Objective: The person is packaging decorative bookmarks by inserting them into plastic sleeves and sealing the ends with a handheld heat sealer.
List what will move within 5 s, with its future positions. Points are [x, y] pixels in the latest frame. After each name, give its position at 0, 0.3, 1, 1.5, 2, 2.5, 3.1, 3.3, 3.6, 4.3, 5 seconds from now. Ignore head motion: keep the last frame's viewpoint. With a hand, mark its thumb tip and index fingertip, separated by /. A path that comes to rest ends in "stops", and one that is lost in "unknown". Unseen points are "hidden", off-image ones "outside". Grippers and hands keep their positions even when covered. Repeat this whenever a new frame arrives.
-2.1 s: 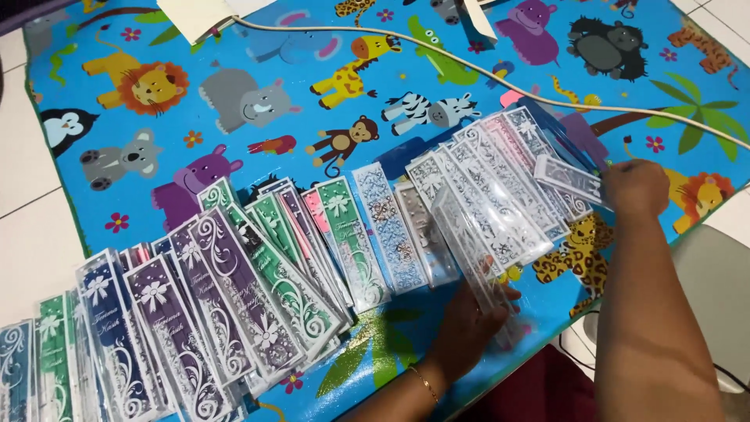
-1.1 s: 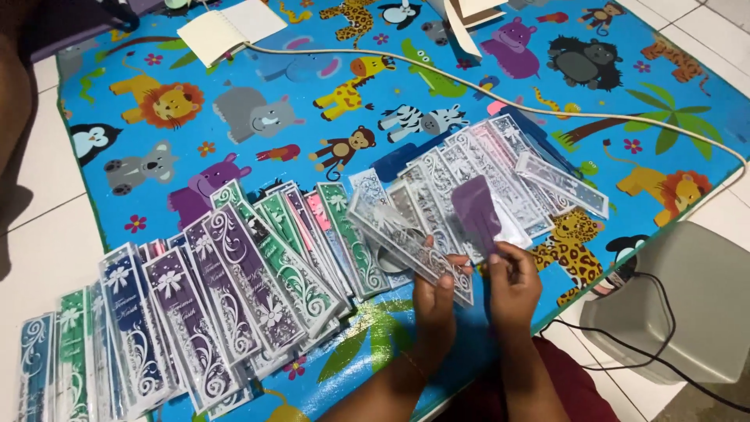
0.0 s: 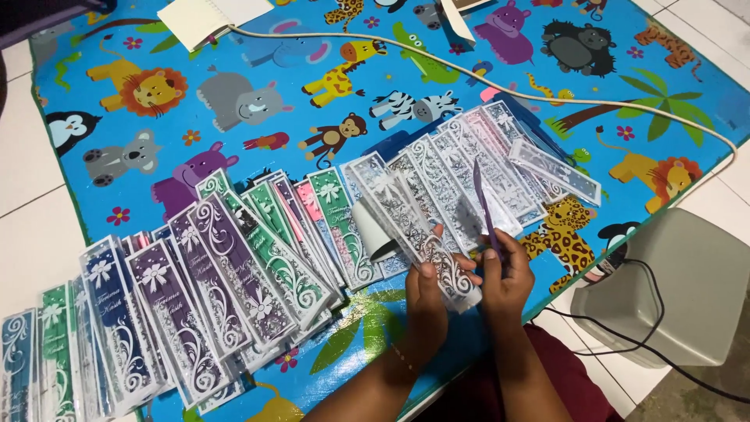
clear sleeve with white bow and swirl print: [412, 232] [394, 233] [332, 225] [320, 229] [314, 231] [307, 216] [311, 209] [314, 211] [306, 216] [304, 214] [302, 209]
purple plastic spatula: [487, 220] [465, 214] [452, 330] [465, 336] [481, 322] [439, 319] [424, 311] [426, 316] [413, 307] [404, 308] [403, 307]
beige plastic cup: hidden hidden hidden hidden hidden hidden hidden hidden hidden [401, 218] [480, 339]
left hand: [427, 264]/[439, 229] [395, 259]/[428, 220] [317, 244]/[367, 208] [322, 261]/[363, 212] [324, 266]/[362, 212] [344, 293]/[376, 220] [333, 272]/[376, 215] [334, 272]/[377, 215] [316, 261]/[364, 210] [314, 262]/[364, 212] [312, 256]/[362, 210]
right hand: [492, 252]/[496, 232] [477, 252]/[483, 230] [480, 343]/[475, 322] [503, 355]/[499, 330] [518, 346]/[513, 323] [465, 357]/[471, 329] [483, 379]/[466, 324] [479, 385]/[467, 326] [461, 397]/[471, 341] [451, 408]/[456, 348] [499, 331]/[487, 301]

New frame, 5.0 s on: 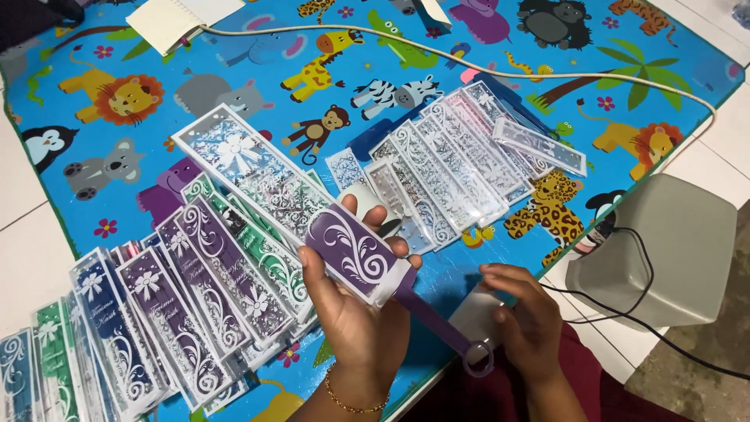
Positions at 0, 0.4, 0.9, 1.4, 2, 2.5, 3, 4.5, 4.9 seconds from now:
clear sleeve with white bow and swirl print: [292, 205] [247, 208] [241, 206] [264, 199] [185, 217] [183, 234] [217, 223] [202, 220] [213, 217]
purple plastic spatula: [401, 293] [372, 290] [367, 289] [379, 287] [337, 288] [317, 285] [327, 295] [320, 289] [323, 287]
pale green plastic cup: [364, 200] [364, 200] [364, 200] [364, 200] [364, 200] [364, 200] [347, 221] [688, 264] [688, 264]
beige plastic cup: [477, 316] [452, 330] [469, 318] [593, 416] [700, 270] [671, 269] stops
left hand: [306, 251]/[353, 201] [267, 262]/[317, 200] [261, 265]/[310, 202] [282, 259]/[329, 202] [226, 278]/[271, 205] [199, 281]/[248, 209] [226, 267]/[264, 210] [219, 276]/[255, 212] [226, 268]/[257, 213]
right hand: [497, 309]/[484, 281] [444, 316]/[450, 281] [487, 317]/[472, 301] outside/[577, 408] [699, 290]/[706, 251] unknown

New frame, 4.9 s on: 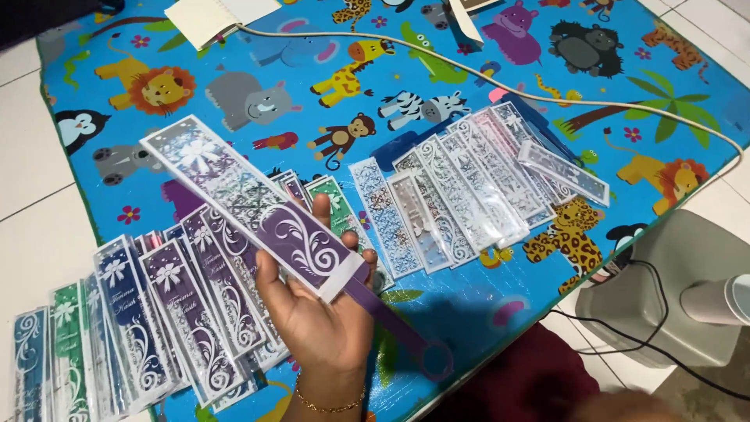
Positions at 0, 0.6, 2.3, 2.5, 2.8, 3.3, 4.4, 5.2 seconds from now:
clear sleeve with white bow and swirl print: [252, 207] [234, 205] [221, 209] [219, 208] [207, 206] [208, 207] stops
purple plastic spatula: [353, 287] [338, 285] [332, 286] [330, 283] stops
left hand: [262, 260]/[293, 208] [240, 255]/[281, 200] [235, 259]/[268, 202] [231, 259]/[264, 201] [222, 260]/[256, 204] [219, 258]/[256, 200] [223, 256]/[262, 199] [225, 256]/[264, 198]

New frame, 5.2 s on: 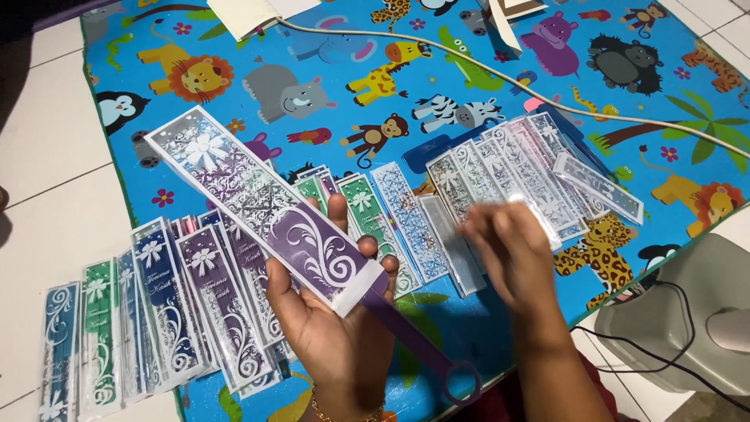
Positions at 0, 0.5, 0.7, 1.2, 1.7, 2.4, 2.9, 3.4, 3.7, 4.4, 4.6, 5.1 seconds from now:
clear sleeve with white bow and swirl print: [264, 210] [311, 208] [326, 206] [374, 211] [375, 211] [376, 213] [381, 213] [406, 225] [494, 268] [498, 298] stops
purple plastic spatula: [370, 298] [403, 298] [414, 300] [405, 255] [379, 217] [376, 212] [381, 213] [406, 224] [493, 267] hidden hidden hidden
left hand: [273, 263]/[311, 205] [310, 257]/[342, 213] [323, 256]/[355, 211] [365, 255]/[439, 219] [366, 258]/[438, 220] [366, 260]/[433, 217] [385, 261]/[433, 221] [415, 258]/[439, 209] [454, 284]/[393, 210] [480, 290]/[483, 273] [477, 292]/[490, 271] [490, 297]/[496, 280]
right hand: [497, 222]/[493, 225] [521, 388]/[520, 339] [544, 402]/[503, 358] [455, 360]/[467, 338] [452, 331]/[467, 278] [450, 314]/[473, 263] [447, 303]/[470, 254] [476, 299]/[473, 269] [517, 279]/[519, 250] [494, 302]/[505, 295] [496, 303]/[505, 296] [500, 314]/[504, 308]

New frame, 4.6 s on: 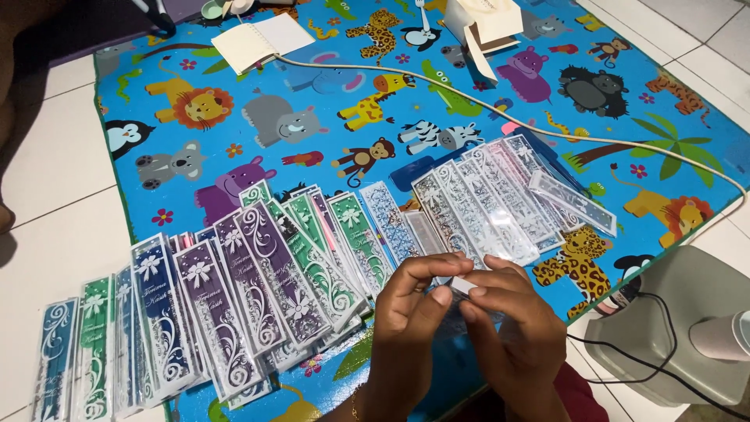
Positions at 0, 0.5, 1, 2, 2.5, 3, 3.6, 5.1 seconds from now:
clear sleeve with white bow and swirl print: [466, 299] [468, 299] [479, 305] [378, 239] [359, 225] stops
clear sleeve with white bow and swirl print: [390, 225] [390, 225] [390, 225] [390, 225] [390, 225] [390, 225] [390, 225] [452, 269]
left hand: [447, 292]/[459, 274] [459, 297]/[464, 282] [470, 303]/[474, 292] outside/[611, 391] outside/[611, 378] outside/[620, 385] outside/[619, 389] [372, 255]/[390, 221]
right hand: [469, 306]/[476, 298] [470, 314]/[473, 307] [496, 322]/[504, 303] [419, 295]/[411, 287] [408, 311]/[397, 310] [419, 316]/[404, 300] [412, 298]/[416, 272] [501, 289]/[502, 263]

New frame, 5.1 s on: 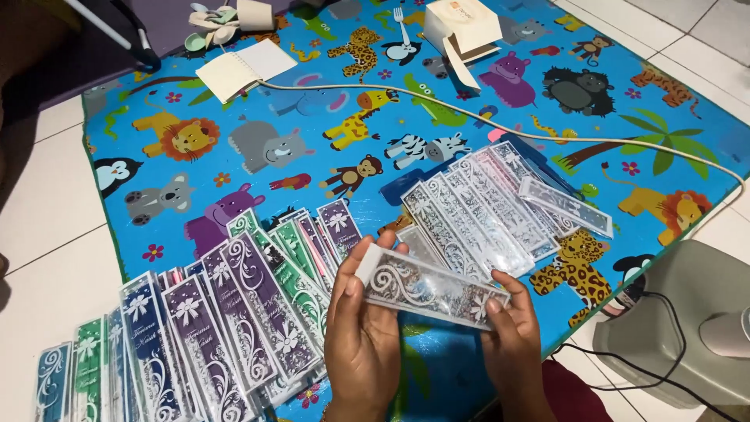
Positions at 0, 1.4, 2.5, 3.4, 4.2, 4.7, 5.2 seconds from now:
clear sleeve with white bow and swirl print: [431, 288] [383, 261] [384, 261] [401, 235] [413, 225] [405, 225] [403, 224]
blue plastic spatula: hidden hidden hidden hidden [557, 160] [509, 247] [491, 299]
left hand: [346, 282]/[366, 243] [365, 268]/[352, 252] [378, 276]/[362, 250] [418, 248]/[400, 222] [413, 239]/[414, 216] [411, 238]/[416, 224] [396, 237]/[416, 216]
right hand: [490, 300]/[491, 273] [409, 335]/[410, 308] [548, 233]/[552, 210] [558, 207]/[551, 192] [590, 191]/[596, 183] [522, 302]/[532, 290] [521, 332]/[527, 317]

